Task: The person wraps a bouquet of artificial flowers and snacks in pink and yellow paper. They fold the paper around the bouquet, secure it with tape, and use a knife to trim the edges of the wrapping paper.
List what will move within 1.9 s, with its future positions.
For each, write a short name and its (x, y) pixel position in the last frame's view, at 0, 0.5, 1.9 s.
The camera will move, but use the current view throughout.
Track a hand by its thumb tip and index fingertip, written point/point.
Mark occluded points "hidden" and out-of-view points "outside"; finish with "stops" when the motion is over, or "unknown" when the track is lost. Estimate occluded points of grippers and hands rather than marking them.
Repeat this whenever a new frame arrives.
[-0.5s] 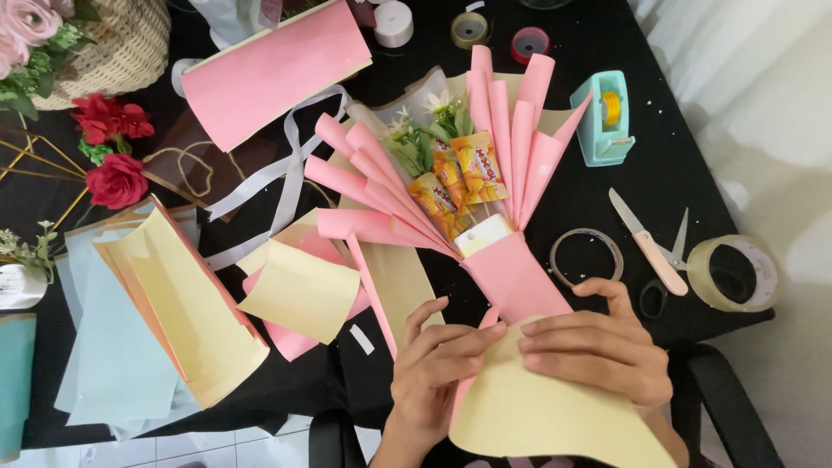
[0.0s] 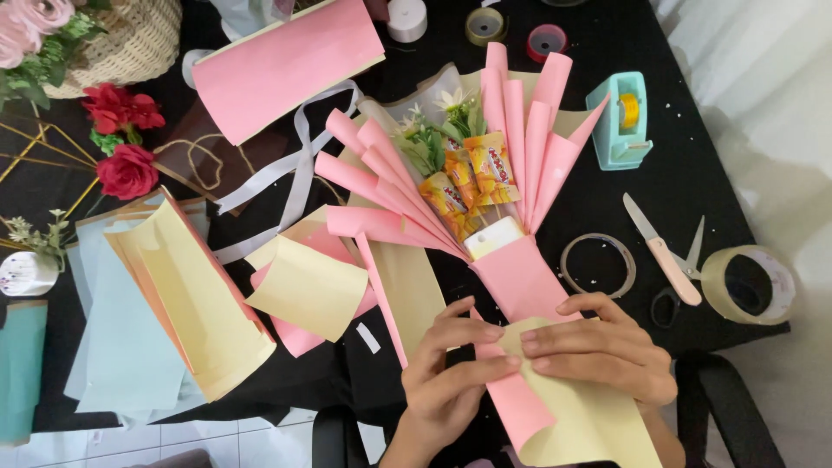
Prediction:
left hand: (489, 360)/(511, 363) (476, 378)/(505, 378) (517, 410)/(531, 401)
right hand: (566, 374)/(533, 359) (575, 387)/(537, 355) (591, 424)/(552, 400)

